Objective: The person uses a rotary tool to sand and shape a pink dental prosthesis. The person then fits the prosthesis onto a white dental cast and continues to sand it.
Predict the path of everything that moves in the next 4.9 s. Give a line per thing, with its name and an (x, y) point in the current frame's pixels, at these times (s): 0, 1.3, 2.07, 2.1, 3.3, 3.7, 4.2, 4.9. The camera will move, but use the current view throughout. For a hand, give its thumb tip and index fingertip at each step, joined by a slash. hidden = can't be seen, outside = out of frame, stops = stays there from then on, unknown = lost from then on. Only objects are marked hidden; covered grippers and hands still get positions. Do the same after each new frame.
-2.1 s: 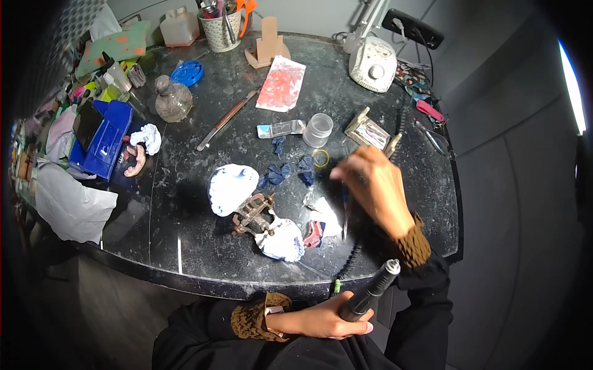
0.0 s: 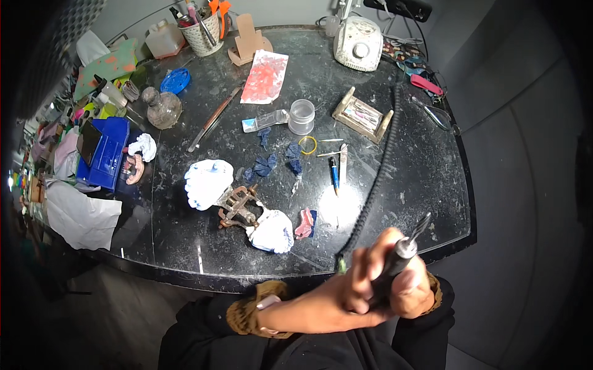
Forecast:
black rotary handpiece: (391, 268) (391, 241) (383, 234) (383, 234) (384, 237) (418, 232) (414, 227) (419, 233)
pink dental prosthesis: (304, 224) (312, 221) (335, 260) (335, 260) (336, 262) (333, 260) (342, 267) (342, 261)
left hand: (380, 320)/(383, 301) (326, 236)/(325, 216) (349, 266)/(327, 252) (349, 266)/(327, 251) (352, 266)/(330, 250) (350, 251)/(339, 229) (348, 268)/(345, 258) (344, 253)/(341, 249)
right hand: (420, 276)/(370, 264) (364, 247)/(338, 211) (352, 278)/(374, 227) (351, 278)/(374, 227) (351, 273)/(378, 219) (357, 248)/(368, 222) (360, 226)/(366, 217) (353, 252)/(360, 221)

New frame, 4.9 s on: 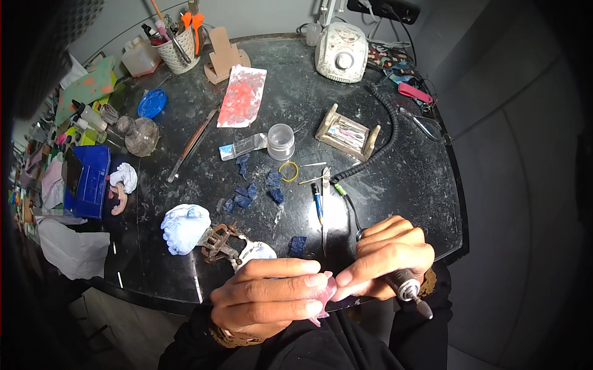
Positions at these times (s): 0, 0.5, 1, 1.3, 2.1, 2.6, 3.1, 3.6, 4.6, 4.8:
black rotary handpiece: (398, 277) (399, 281) (389, 279) (405, 261) (368, 227) (359, 202) (366, 197) (354, 202) (272, 272) (266, 275)
pink dental prosthesis: (323, 297) (315, 297) (316, 297) (326, 279) (320, 222) (318, 191) (329, 188) (318, 197) (217, 251) (213, 248)
white dental casts on metal articulator: (217, 241) (217, 241) (217, 241) (217, 241) (217, 241) (217, 241) (226, 240) (225, 240) (239, 250) (238, 253)
piece of blue articulating paper: (297, 246) (297, 246) (297, 246) (297, 246) (297, 246) (300, 249) (156, 245) (154, 229) (183, 237) (182, 241)
left hand: (323, 297)/(318, 300) (334, 284)/(305, 266) (312, 286)/(314, 260) (306, 274)/(302, 248) (201, 274)/(151, 258) (302, 253)/(289, 246) (160, 245)/(166, 212) (178, 229)/(170, 230) (203, 240)/(195, 229) (207, 246)/(201, 232)
right hand: (331, 296)/(336, 270) (338, 292)/(339, 274) (331, 289)/(339, 272) (347, 283)/(353, 251) (337, 214)/(325, 199) (347, 190)/(334, 174) (354, 188)/(346, 172) (336, 191)/(334, 180) (230, 249)/(230, 229) (230, 248)/(230, 228)

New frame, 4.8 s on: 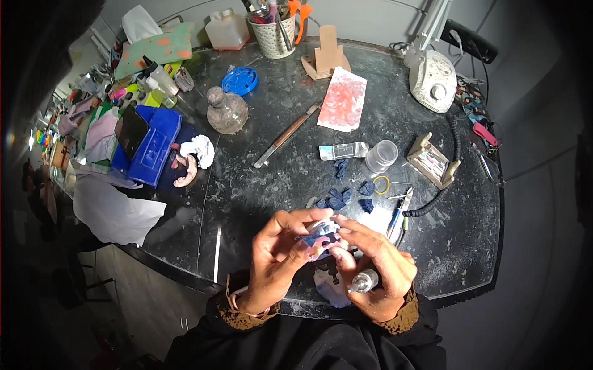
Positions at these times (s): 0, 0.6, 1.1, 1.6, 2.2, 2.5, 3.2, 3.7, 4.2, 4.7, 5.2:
black rotary handpiece: (368, 278) (381, 283) (367, 283) (363, 292) (364, 295) (373, 289) (393, 264) (392, 263) (395, 261) (393, 262) (392, 265)
pink dental prosthesis: (318, 247) (339, 252) (325, 247) (329, 249) (328, 252) (327, 257) (338, 278) (325, 269) (333, 273) (333, 268) (338, 282)
white dental casts on metal articulator: (327, 253) (332, 257) (331, 258) (331, 259) (332, 261) (330, 262) (334, 271) (332, 268) (332, 269) (331, 268) (334, 273)
piece of blue articulating paper: (312, 240) (320, 234) (316, 231) (314, 234) (312, 241) (313, 246) (320, 266) (310, 257) (310, 258) (308, 256) (314, 273)
left hand: (313, 245)/(306, 228) (311, 239)/(317, 241) (293, 244)/(315, 224) (310, 242)/(336, 223) (320, 250)/(335, 225) (314, 255)/(335, 228) (324, 287)/(331, 249) (313, 274)/(328, 244) (315, 273)/(325, 245) (318, 272)/(325, 242) (324, 288)/(331, 249)
right hand: (334, 249)/(344, 231) (345, 254)/(358, 235) (338, 247)/(350, 232) (338, 253)/(350, 237) (339, 254)/(349, 234) (337, 256)/(343, 235) (345, 291)/(342, 238) (346, 292)/(345, 235) (350, 282)/(347, 243) (348, 281)/(345, 240) (347, 301)/(343, 244)

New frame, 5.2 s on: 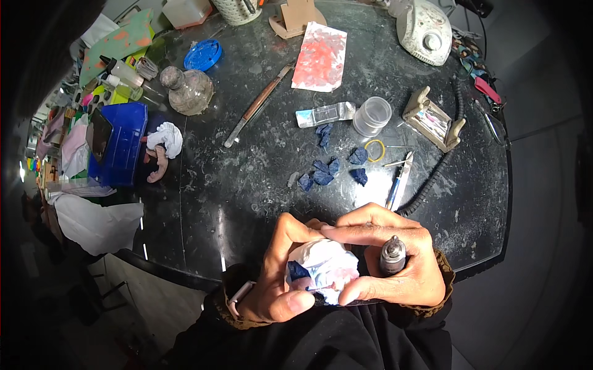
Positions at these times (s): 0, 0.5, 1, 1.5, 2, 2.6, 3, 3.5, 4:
black rotary handpiece: (393, 257) (396, 259) (397, 260) (407, 266) (396, 284) (401, 286) (401, 277) (403, 282) (418, 284)
pink dental prosthesis: (327, 282) (328, 281) (329, 282) (329, 263) (331, 266) (337, 262) (349, 257) (332, 259) (363, 263)
piece of blue articulating paper: (297, 271) (301, 272) (304, 271) (325, 244) (337, 241) (341, 241) (335, 238) (314, 246) (346, 254)
left hand: (308, 293)/(317, 239) (310, 299)/(316, 242) (309, 301)/(316, 238) (316, 279)/(322, 230) (310, 271)/(320, 255) (320, 269)/(321, 268) (328, 269)/(325, 256) (289, 242)/(307, 209) (288, 250)/(318, 213)
right hand: (340, 303)/(330, 234) (342, 300)/(332, 238) (344, 299)/(333, 236) (350, 275)/(347, 247) (344, 269)/(337, 247) (359, 265)/(348, 245) (344, 268)/(348, 233) (347, 255)/(354, 234) (362, 259)/(381, 237)

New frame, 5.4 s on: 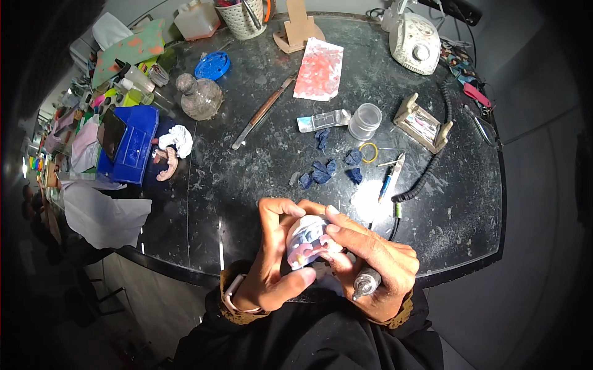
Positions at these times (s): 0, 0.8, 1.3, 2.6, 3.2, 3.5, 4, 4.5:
black rotary handpiece: (368, 279) (371, 280) (392, 253) (400, 256) (393, 250) (396, 254) (402, 262) (407, 288)
pink dental prosthesis: (313, 251) (320, 249) (334, 264) (329, 260) (331, 263) (332, 269) (334, 273) (338, 278)
white dental casts on metal articulator: (309, 245) (319, 246) (327, 256) stops
left hand: (315, 264)/(302, 204) (312, 260)/(292, 195) (324, 281)/(289, 195) (319, 274)/(291, 187) (312, 281)/(287, 191) (317, 284)/(289, 193) (309, 291)/(282, 192) (308, 291)/(281, 195)
right hand: (325, 249)/(333, 226) (333, 249)/(339, 220) (342, 280)/(339, 222) (352, 269)/(347, 229) (345, 281)/(339, 224) (346, 284)/(339, 231) (345, 295)/(345, 234) (338, 296)/(343, 262)

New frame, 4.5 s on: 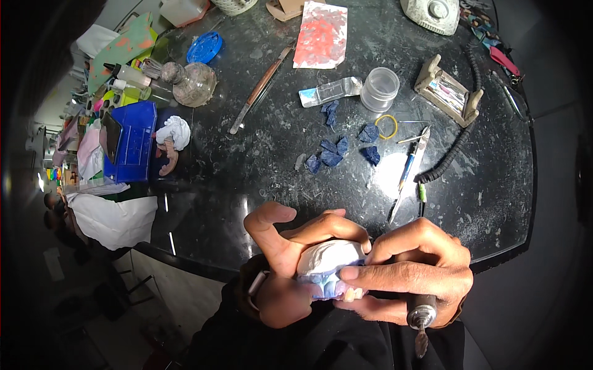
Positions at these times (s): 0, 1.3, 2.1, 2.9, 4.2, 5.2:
black rotary handpiece: (422, 305) (446, 340) (422, 287) (416, 288) (416, 287) (416, 292)
pink dental prosthesis: (341, 290) (358, 304) (372, 339) (370, 339) (371, 343) hidden
white dental casts on metal articulator: (331, 266) (332, 235) stops
left hand: (307, 303)/(274, 191) (340, 306)/(323, 278) (342, 323)/(346, 313) (340, 327)/(347, 311) (342, 334)/(338, 315) unknown
right hand: (343, 305)/(347, 274) (360, 320)/(395, 294) (358, 306)/(428, 265) (356, 303)/(419, 265) (355, 302)/(422, 266) (355, 307)/(419, 266)

